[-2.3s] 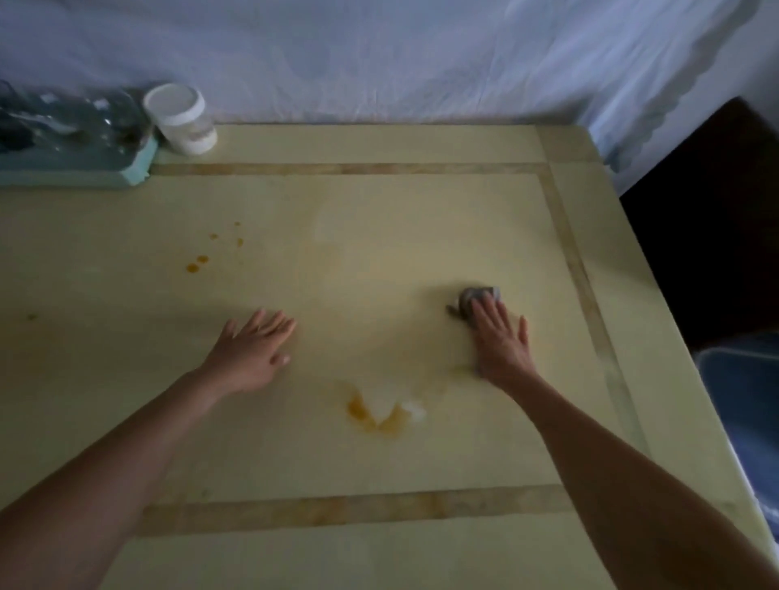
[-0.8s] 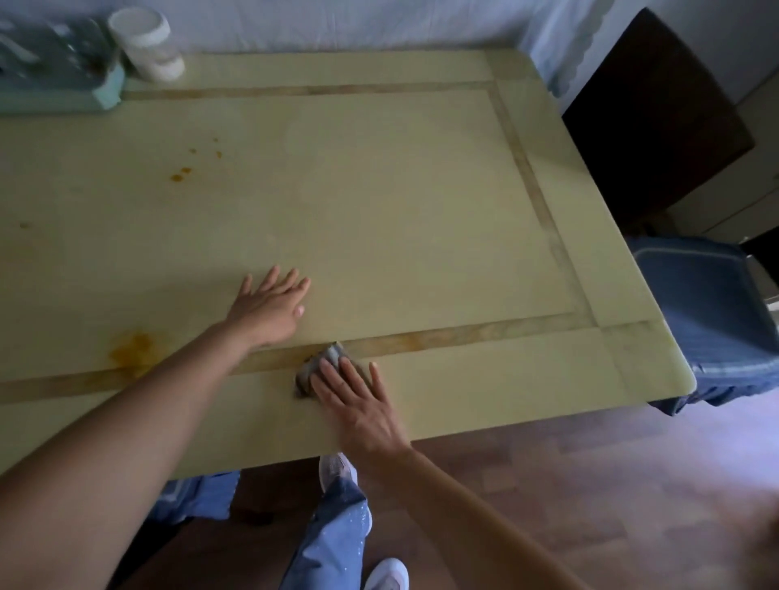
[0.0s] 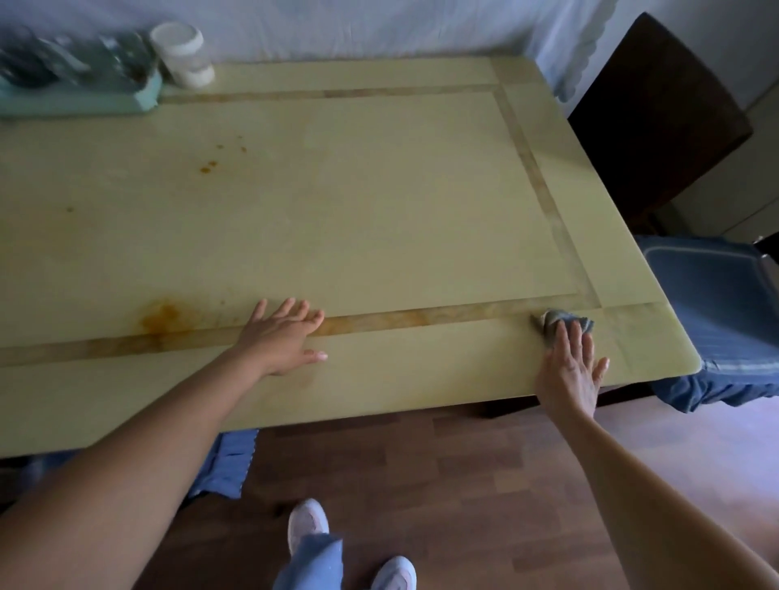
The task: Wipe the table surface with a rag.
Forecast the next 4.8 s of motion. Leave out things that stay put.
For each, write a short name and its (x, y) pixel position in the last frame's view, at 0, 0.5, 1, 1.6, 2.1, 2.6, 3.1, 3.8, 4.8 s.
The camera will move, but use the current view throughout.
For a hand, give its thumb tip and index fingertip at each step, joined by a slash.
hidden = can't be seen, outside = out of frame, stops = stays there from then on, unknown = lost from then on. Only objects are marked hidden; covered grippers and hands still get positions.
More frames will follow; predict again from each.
gray rag: (565, 324) (412, 319) (177, 351) (318, 273) (284, 266) (154, 255) (368, 200) (321, 155) (280, 162)
left hand: (329, 350)/(325, 304) (311, 345)/(318, 305) (103, 364)/(102, 285) (78, 369)/(88, 284) (78, 368)/(87, 282) (78, 368)/(89, 282) (150, 255)/(133, 205) (166, 260)/(145, 211) (166, 259)/(146, 209)
right hand: (556, 353)/(564, 322) (406, 350)/(413, 313) (195, 400)/(173, 344) (310, 316)/(309, 271) (288, 299)/(280, 258) (166, 285)/(152, 247) (367, 231)/(374, 199) (334, 183)/(325, 148) (293, 184)/(280, 155)

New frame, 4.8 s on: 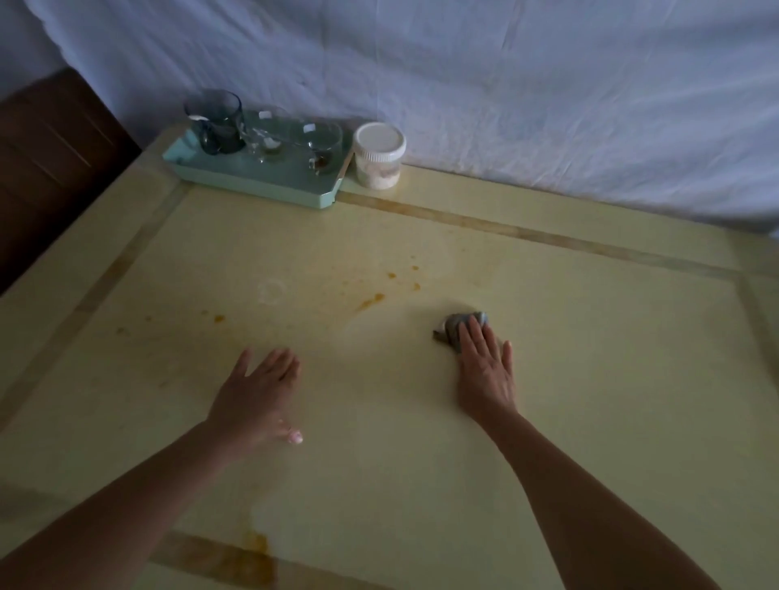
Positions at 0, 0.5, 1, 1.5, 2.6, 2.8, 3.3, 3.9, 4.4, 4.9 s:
gray rag: (463, 327) (522, 285) (390, 260) (554, 214) (457, 176) (416, 173) (405, 201) (401, 234) (270, 252) (341, 262)
left hand: (304, 431)/(298, 351) (347, 271)/(333, 254) (335, 249)/(329, 258) (328, 257)/(321, 244) (336, 241)/(328, 221) (336, 240)/(328, 221) (334, 241)/(328, 224) (251, 267)/(244, 247) (237, 267)/(235, 253) (234, 276)/(233, 262)
right hand: (473, 362)/(465, 318) (529, 315)/(528, 276) (404, 289)/(387, 253) (550, 232)/(553, 208) (460, 199)/(456, 172) (417, 201)/(411, 167) (422, 234)/(404, 193) (418, 270)/(404, 222) (301, 271)/(266, 243) (352, 290)/(341, 256)

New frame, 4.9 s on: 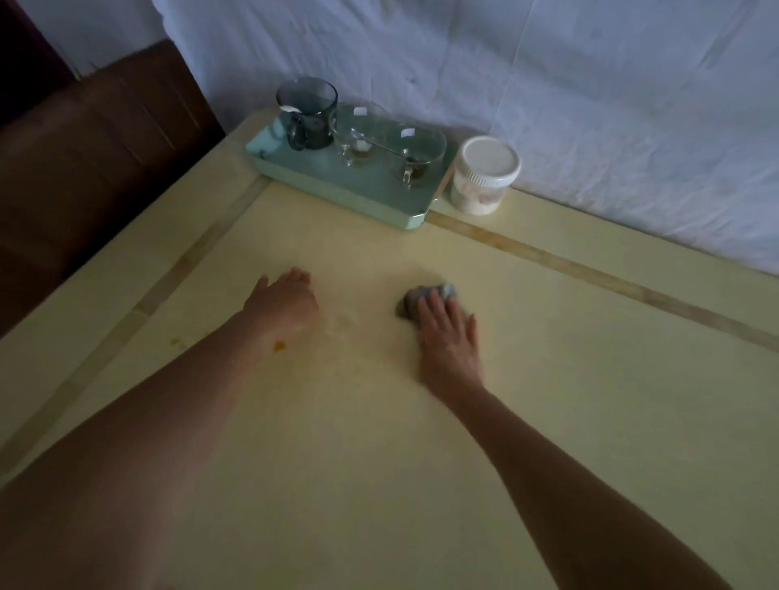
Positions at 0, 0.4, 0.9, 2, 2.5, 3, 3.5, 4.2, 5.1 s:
gray rag: (426, 300) (443, 361) (269, 505) outside outside outside (143, 567) (260, 510) (143, 382)
left hand: (303, 296)/(303, 276) (263, 410)/(278, 360) (200, 513)/(229, 458) outside/(153, 582) outside/(155, 579) outside/(151, 573) outside/(61, 473) outside/(33, 386) outside/(27, 386)
right hand: (434, 337)/(426, 292) (466, 422)/(446, 357) (314, 566)/(283, 504) outside outside outside outside/(150, 553) (231, 567)/(266, 498) (146, 436)/(156, 382)

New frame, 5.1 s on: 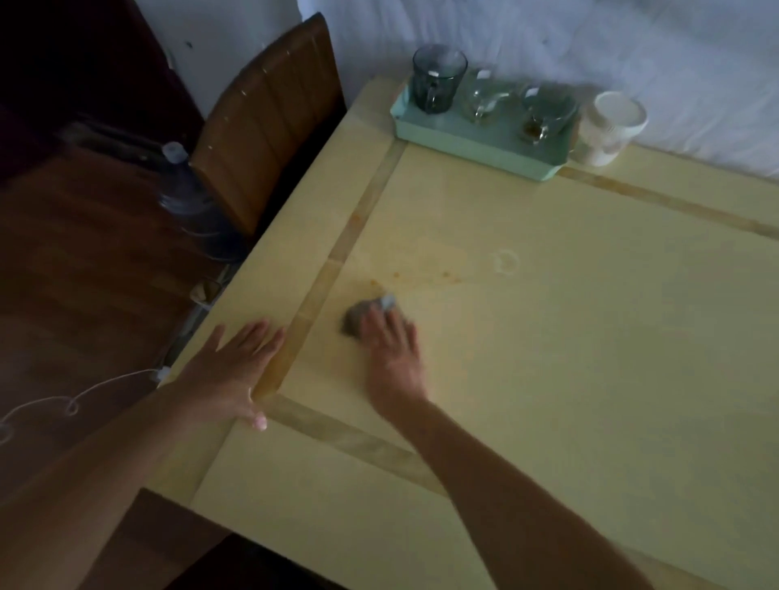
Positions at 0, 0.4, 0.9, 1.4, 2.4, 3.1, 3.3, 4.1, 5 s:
gray rag: (369, 315) (519, 277) (365, 261) (497, 183) (379, 143) (293, 201) (284, 217) (285, 337) (340, 298)
left hand: (268, 422)/(279, 321) (335, 272)/(319, 233) (335, 252)/(327, 243) (332, 252)/(328, 236) (319, 276)/(326, 273) (310, 264)/(319, 234) (246, 300)/(250, 267) (224, 335)/(223, 303) (128, 406)/(131, 368)
right hand: (388, 355)/(371, 317) (527, 320)/(523, 274) (380, 298)/(357, 264) (484, 215)/(494, 179) (386, 164)/(380, 138) (313, 230)/(286, 195) (307, 244)/(276, 212) (322, 377)/(290, 346) (368, 334)/(336, 290)

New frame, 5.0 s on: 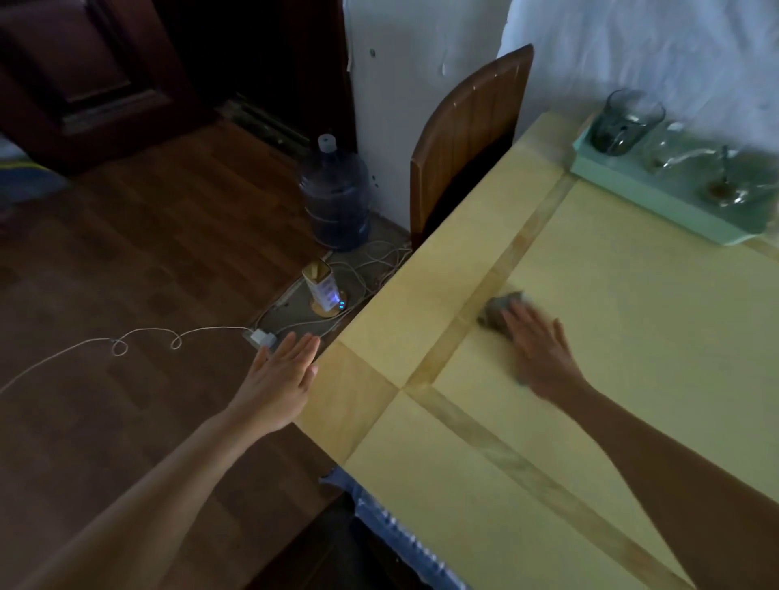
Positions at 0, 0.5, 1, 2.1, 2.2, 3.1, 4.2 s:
gray rag: (503, 311) (380, 409) (452, 426) outside outside hidden outside
left hand: (315, 359)/(315, 326) (318, 388)/(315, 348) (319, 392)/(323, 347) outside outside unknown
right hand: (522, 353)/(503, 302) (423, 438)/(375, 408) (426, 458)/(455, 421) outside outside unknown

